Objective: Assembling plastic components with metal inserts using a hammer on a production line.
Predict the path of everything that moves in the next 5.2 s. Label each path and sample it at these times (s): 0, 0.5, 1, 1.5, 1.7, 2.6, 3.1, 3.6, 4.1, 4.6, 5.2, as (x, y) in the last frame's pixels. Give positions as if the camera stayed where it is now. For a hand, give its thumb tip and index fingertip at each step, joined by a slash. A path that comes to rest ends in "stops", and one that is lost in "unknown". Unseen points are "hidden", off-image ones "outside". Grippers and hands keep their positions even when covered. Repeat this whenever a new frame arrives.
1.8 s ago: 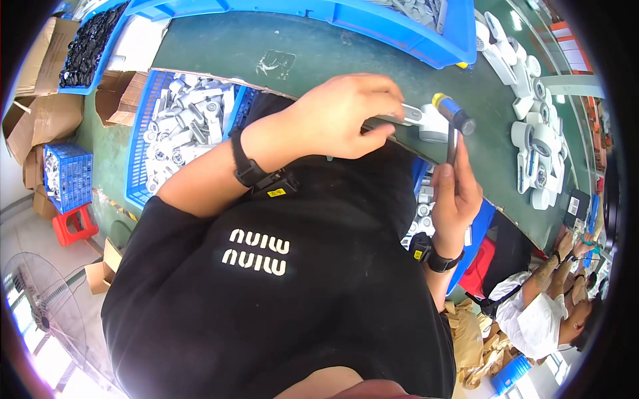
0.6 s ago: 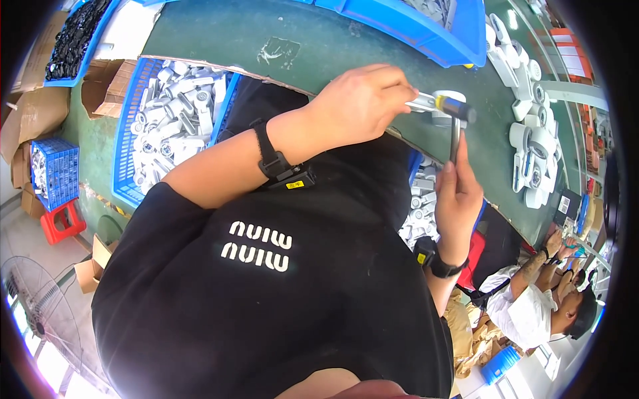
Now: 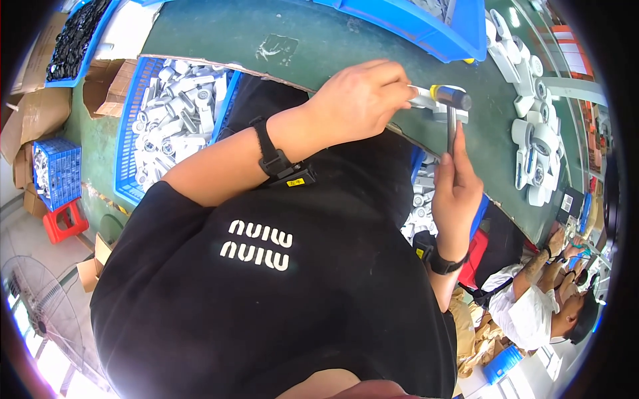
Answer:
yellow-tipped mallet: (451, 114) (478, 124) (482, 129) (482, 137) (519, 179) (508, 138) (461, 114) (471, 133) (498, 141) (474, 88) (474, 97)
left hand: (404, 104)/(409, 94) (407, 105)/(414, 91) (407, 107)/(416, 98) (407, 105)/(415, 99) (404, 102)/(413, 98) (406, 103)/(415, 97) (408, 107)/(414, 97) (410, 109)/(416, 98) stops
right hand: (448, 157)/(462, 123) (459, 158)/(476, 129) (464, 167)/(480, 136) (463, 172)/(477, 143) (478, 190)/(501, 163) (461, 164)/(478, 137) (446, 154)/(460, 126) (456, 175)/(460, 145) (452, 164)/(459, 148) (439, 115)/(442, 113) (432, 116)/(435, 116)

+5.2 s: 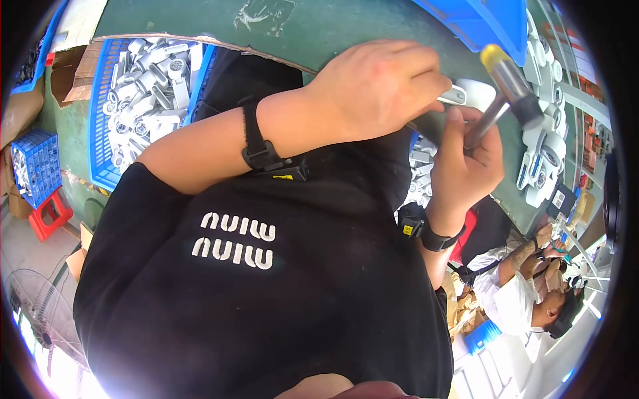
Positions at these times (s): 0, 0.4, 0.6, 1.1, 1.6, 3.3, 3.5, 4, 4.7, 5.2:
yellow-tipped mallet: (502, 100) (520, 96) stops
gray plastic strip: (452, 95) (460, 91) (460, 95) (460, 89) hidden (469, 80) (467, 80) (462, 80) (452, 73) (445, 69)
left hand: (429, 106)/(438, 87) (431, 90)/(441, 80) (443, 96)/(455, 81) (454, 95)/(464, 83) (449, 79)/(459, 70) (448, 83)/(470, 75) (457, 90)/(489, 81) (467, 96)/(488, 78) (445, 89)/(452, 83) (441, 91)/(453, 83)
right hand: (451, 110)/(454, 111) (482, 110)/(487, 86) (476, 110)/(483, 88) (479, 110)/(488, 91) (478, 109)/(487, 90) (470, 107)/(482, 92) stops

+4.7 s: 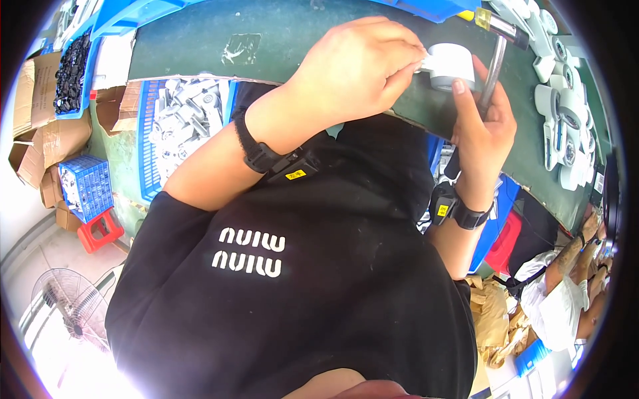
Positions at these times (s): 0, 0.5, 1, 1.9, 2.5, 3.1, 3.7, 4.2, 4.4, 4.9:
yellow-tipped mallet: (498, 49) (498, 49) (500, 48) (432, 73) (420, 63) (426, 55) (525, 92) (459, 68) (535, 127) (506, 73)
white plastic fan housing: (439, 65) (436, 64) (433, 64) (431, 64) (430, 64) (429, 65) (427, 58) (422, 57) (427, 59) (395, 47)
gray plastic strip: (406, 47) (402, 47) (395, 52) (377, 51) (378, 51) (381, 50) (409, 51) (396, 51) (393, 51) hidden
left hand: (412, 67)/(416, 58) (408, 70)/(414, 57) (395, 69)/(396, 30) (394, 67)/(379, 14) (398, 70)/(374, 12) (399, 69)/(376, 7) (396, 70)/(393, 54) (396, 68)/(388, 50) (400, 70)/(389, 36) (357, 59)/(356, 11)
right hand: (453, 80)/(467, 62) (454, 79)/(468, 61) (455, 80)/(470, 61) (447, 130)/(448, 94) (444, 126)/(454, 81) (430, 124)/(439, 83) (476, 141)/(496, 105) (459, 126)/(469, 91) (476, 147)/(511, 114) (491, 117)/(508, 84)

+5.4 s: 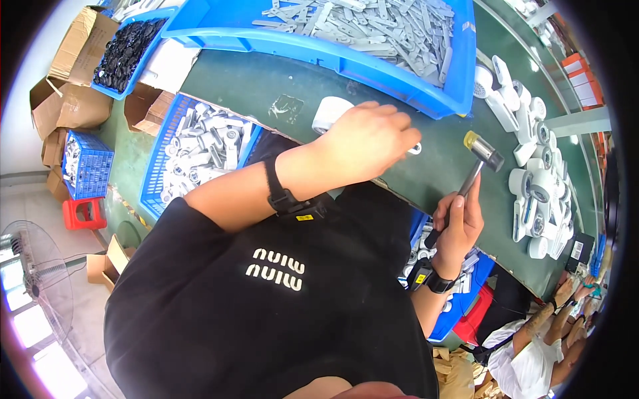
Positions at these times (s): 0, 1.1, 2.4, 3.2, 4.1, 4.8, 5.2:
yellow-tipped mallet: (477, 165) (491, 151) (461, 115) (448, 115) (467, 142) (428, 167) (469, 176)
white plastic fan housing: (339, 120) (405, 144) (392, 152) (399, 150) (353, 119) (348, 116) (367, 120)
gray plastic strip: hidden (441, 146) (397, 139) (402, 142) (413, 149) (399, 142) (393, 139)
left hand: (400, 150)/(408, 136) (410, 118)/(420, 115) (382, 145)/(377, 129) (382, 143)/(374, 132) (392, 151)/(388, 146) (391, 149)/(390, 146) (389, 166)/(400, 164)
right hand: (456, 195)/(473, 169) (450, 177)/(450, 155) (427, 144)/(423, 142) (420, 148)/(422, 147) (445, 192)/(467, 162) (436, 214)/(447, 180) (447, 214)/(469, 185)

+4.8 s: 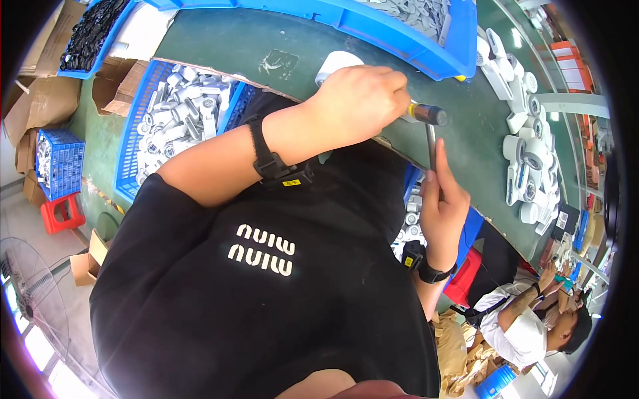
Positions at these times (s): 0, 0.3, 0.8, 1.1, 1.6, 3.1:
yellow-tipped mallet: (430, 128) (471, 138) (474, 128) (409, 107) (516, 156) (469, 116)
white plastic fan housing: (347, 72) (369, 76) (411, 99) (420, 101) (416, 101) (407, 102)
gray plastic strip: (402, 101) (396, 97) (385, 92) (375, 91) (396, 95) (379, 93)
left hand: (393, 107)/(392, 104) (392, 125)/(403, 123) (372, 101)/(379, 73) (374, 99)/(380, 67) (378, 105)/(380, 91) (374, 104)/(373, 63)
right hand: (440, 176)/(451, 141) (450, 175)/(471, 148) (452, 169)/(472, 136) (427, 156)/(428, 120) (454, 172)/(477, 138) (433, 157)/(453, 121)

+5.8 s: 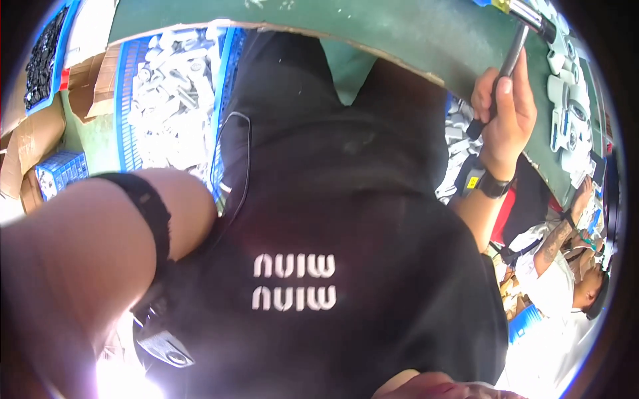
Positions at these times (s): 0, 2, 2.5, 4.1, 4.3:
yellow-tipped mallet: (521, 35) hidden (365, 29) (505, 42) (504, 42)
white plastic fan housing: hidden hidden (452, 22) (468, 59) (473, 63)
gray plastic strip: hidden hidden hidden (470, 49) (484, 62)
right hand: (501, 75)/(506, 37) (576, 115)/(592, 113) (450, 58)/outside (474, 78)/(477, 57) (475, 77)/(479, 58)

